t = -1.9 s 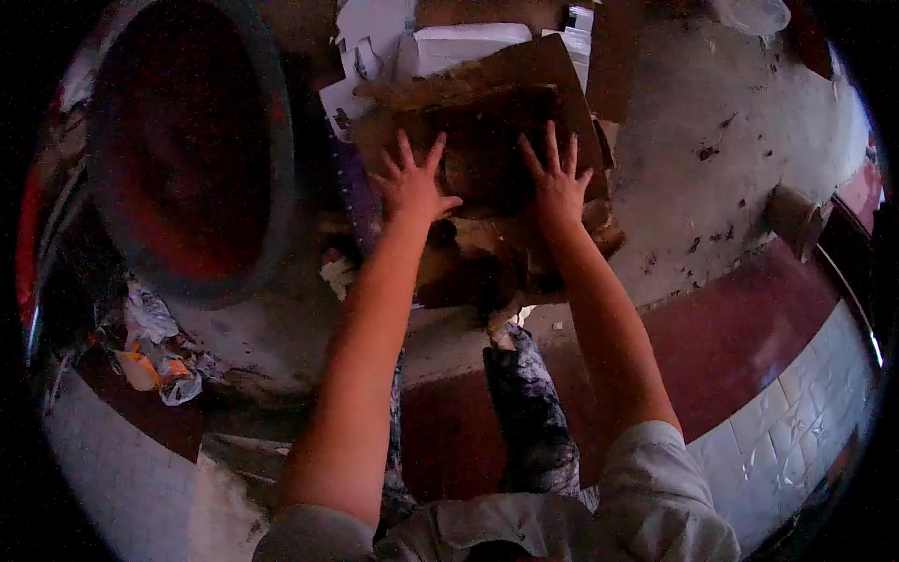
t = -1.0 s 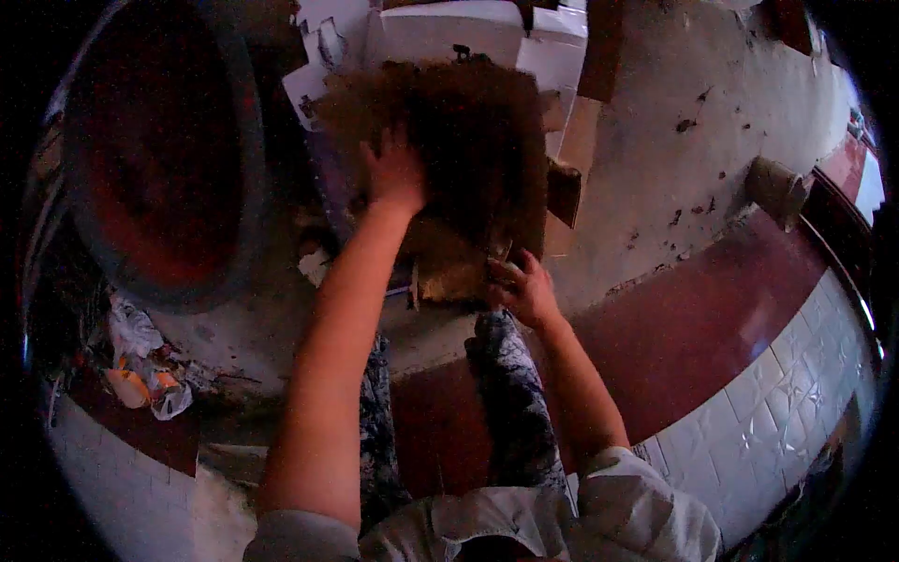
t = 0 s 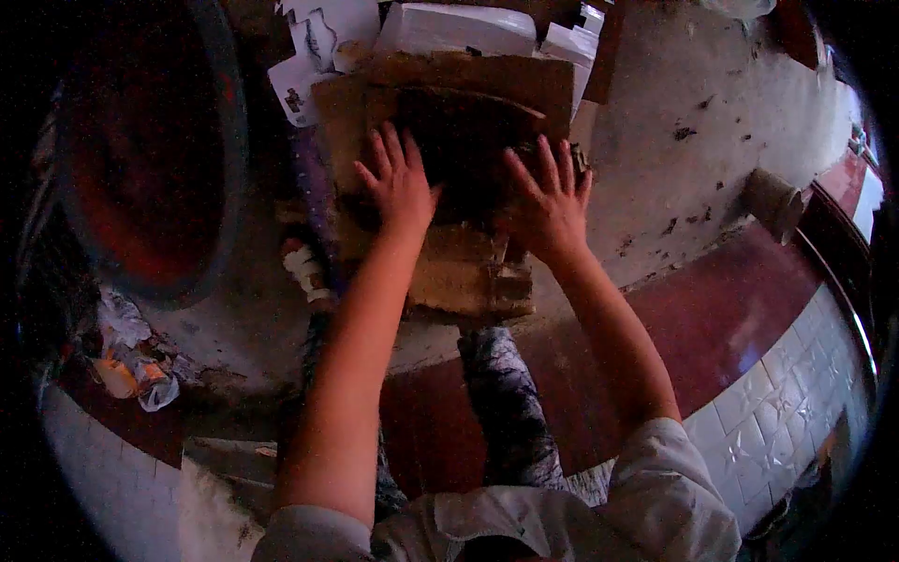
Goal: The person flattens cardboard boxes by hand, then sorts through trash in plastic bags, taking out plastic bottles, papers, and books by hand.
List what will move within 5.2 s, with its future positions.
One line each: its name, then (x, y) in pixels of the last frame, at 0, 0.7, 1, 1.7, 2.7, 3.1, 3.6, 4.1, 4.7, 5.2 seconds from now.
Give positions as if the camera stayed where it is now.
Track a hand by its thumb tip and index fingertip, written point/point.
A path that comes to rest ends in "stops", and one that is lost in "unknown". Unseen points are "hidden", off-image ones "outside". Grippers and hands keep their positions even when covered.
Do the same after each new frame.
stained brown flattened cardboard: (457, 166) (435, 162) (448, 186) (448, 186) hidden hidden hidden hidden hidden hidden
orange and white cardboard box: (114, 377) (114, 377) (114, 377) (114, 377) (114, 377) (114, 377) (114, 377) (121, 381) (131, 441) (160, 469)
left hand: (436, 182)/(408, 132) (374, 198)/(384, 163) (338, 321)/(317, 293) (277, 496)/(287, 492) (202, 512)/(205, 507) (219, 507)/(229, 507) (216, 481)/(214, 474) (193, 462)/(194, 461) (146, 457)/(148, 450) (176, 491)/(174, 484)
right hand: (521, 199)/(514, 157) (512, 170)/(493, 137) (580, 276)/(609, 253) (542, 492)/(544, 475) (150, 549)/(148, 546) (129, 503)/(128, 502) (107, 387)/(105, 379) (105, 382)/(104, 370) (119, 468)/(118, 460) (127, 462)/(137, 462)

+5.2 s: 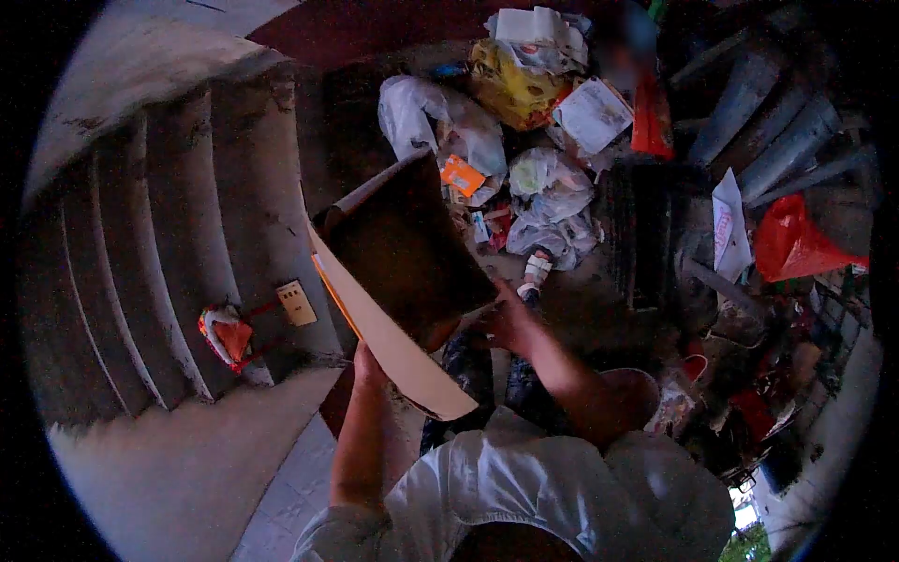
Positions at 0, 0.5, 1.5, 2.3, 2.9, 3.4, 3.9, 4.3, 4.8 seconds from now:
orange and white cardboard box: (400, 274) (450, 210) (399, 263) (517, 236) (465, 364) (446, 362) (433, 268) (444, 245) (447, 243)
left hand: (368, 333)/(381, 326) (322, 325)/(311, 306) (496, 450)/(505, 427) (441, 417)/(446, 400) (421, 545)/(398, 485) (321, 447)/(293, 422) (329, 383)/(354, 343) (277, 414)/(327, 378) (294, 369)/(340, 332)
right hand: (497, 280)/(474, 298) (592, 312)/(585, 310) (563, 465)/(575, 418) (723, 244)/(719, 223) (790, 467)/(804, 411) unknown

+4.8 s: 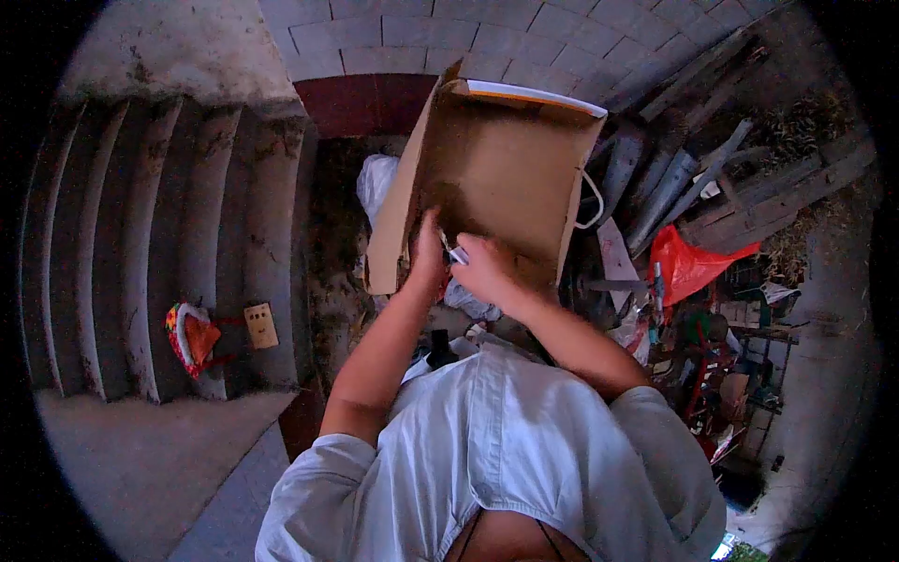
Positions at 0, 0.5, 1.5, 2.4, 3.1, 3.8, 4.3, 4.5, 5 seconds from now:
orange and white cardboard box: (492, 183) (501, 164) (457, 181) (468, 197) (475, 211) (496, 238) (474, 243) stops
left hand: (434, 208)/(448, 206) (438, 193)/(453, 197) (402, 201)/(415, 194) (382, 226)/(395, 215) (384, 238)/(400, 229) (360, 265)/(355, 258) (500, 140)/(477, 129) (498, 147)/(485, 126) (503, 160)/(499, 157)
right hand: (458, 264)/(463, 251) (460, 216)/(458, 236) (539, 276)/(535, 266) (559, 254)/(557, 247) (552, 139)/(571, 126) (587, 161)/(583, 155) (563, 168)/(555, 151) (575, 181)/(561, 153) (575, 176)/(567, 148)

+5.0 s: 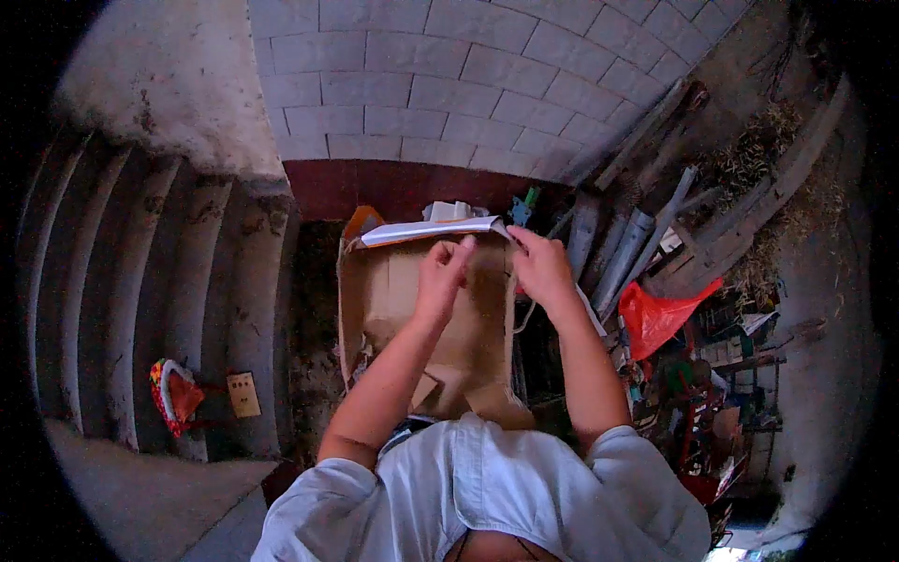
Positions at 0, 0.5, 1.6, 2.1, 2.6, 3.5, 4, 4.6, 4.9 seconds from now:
orange and white cardboard box: (442, 316) (433, 315) (387, 277) (375, 291) (394, 305) (416, 324) (415, 339) (441, 310) (431, 307)
left hand: (463, 242)/(461, 240) (430, 234)/(439, 236) (444, 273)/(439, 273) (443, 274)/(433, 255) (455, 292)/(438, 250) (416, 301)/(411, 310) (416, 311)/(409, 309) (405, 302)/(374, 290) (394, 272)/(399, 272)
right hand: (522, 250)/(515, 227) (510, 273)/(503, 248) (461, 307)/(460, 288) (471, 304)/(472, 299) (486, 311)/(486, 308) (469, 361)/(459, 343) (461, 369)/(455, 342) (486, 309)/(486, 307) (489, 335)/(483, 315)

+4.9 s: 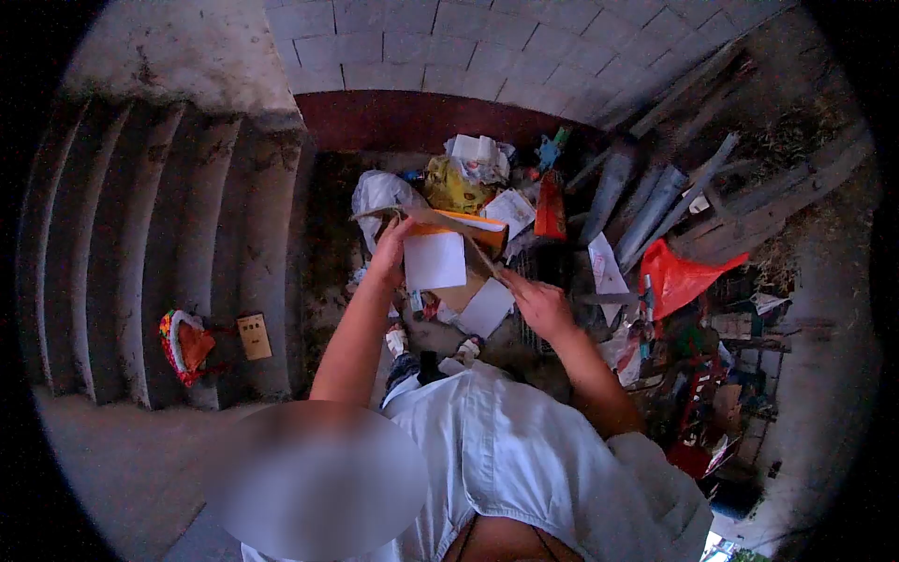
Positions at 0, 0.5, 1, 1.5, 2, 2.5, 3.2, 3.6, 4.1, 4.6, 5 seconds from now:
orange and white cardboard box: (449, 260) (449, 196) (461, 254) (488, 209) (498, 271) (455, 270) (436, 271) (453, 264) (456, 278) (469, 242) (449, 270)
left hand: (409, 218)/(416, 217) (417, 243)/(423, 225) (419, 310)/(428, 305) (399, 250)/(394, 207) (483, 217)/(483, 219) (478, 239)/(475, 232) (478, 233)/(478, 253) (484, 220)/(476, 239) (471, 196)/(474, 218) (421, 182)/(432, 189) (467, 213)/(470, 207)
right hand: (513, 296)/(508, 274) (521, 241)/(534, 230) (508, 229)/(508, 227) (555, 198)/(577, 174) (536, 241)/(545, 196) (499, 250)/(510, 220) (481, 245)/(498, 254) (481, 261)/(493, 251) (495, 260)/(497, 250) (516, 251)/(512, 211) (504, 249)/(500, 211)

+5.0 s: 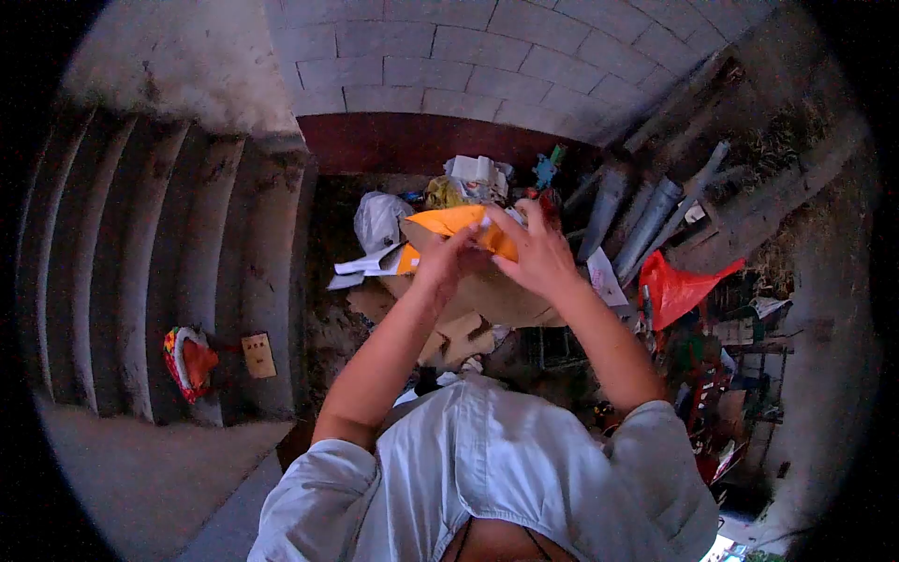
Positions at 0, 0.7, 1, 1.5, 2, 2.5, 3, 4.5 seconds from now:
orange and white cardboard box: (457, 281) (453, 276) (446, 277) (427, 236) (441, 261) (449, 271) (468, 266) (494, 248)
left hand: (473, 227)/(475, 222) (462, 223)/(463, 222) (466, 229)/(466, 226) (462, 206)/(464, 205) (444, 196)/(445, 193) (440, 201)/(442, 201) (440, 205)/(442, 203) (488, 242)/(495, 248)
right hand: (507, 260)/(503, 224) (491, 272)/(491, 264) (515, 294)/(512, 286) (500, 271)/(500, 261) (499, 278)/(502, 266) (492, 277)/(493, 268) (528, 252)/(521, 223) (553, 227)/(552, 234)

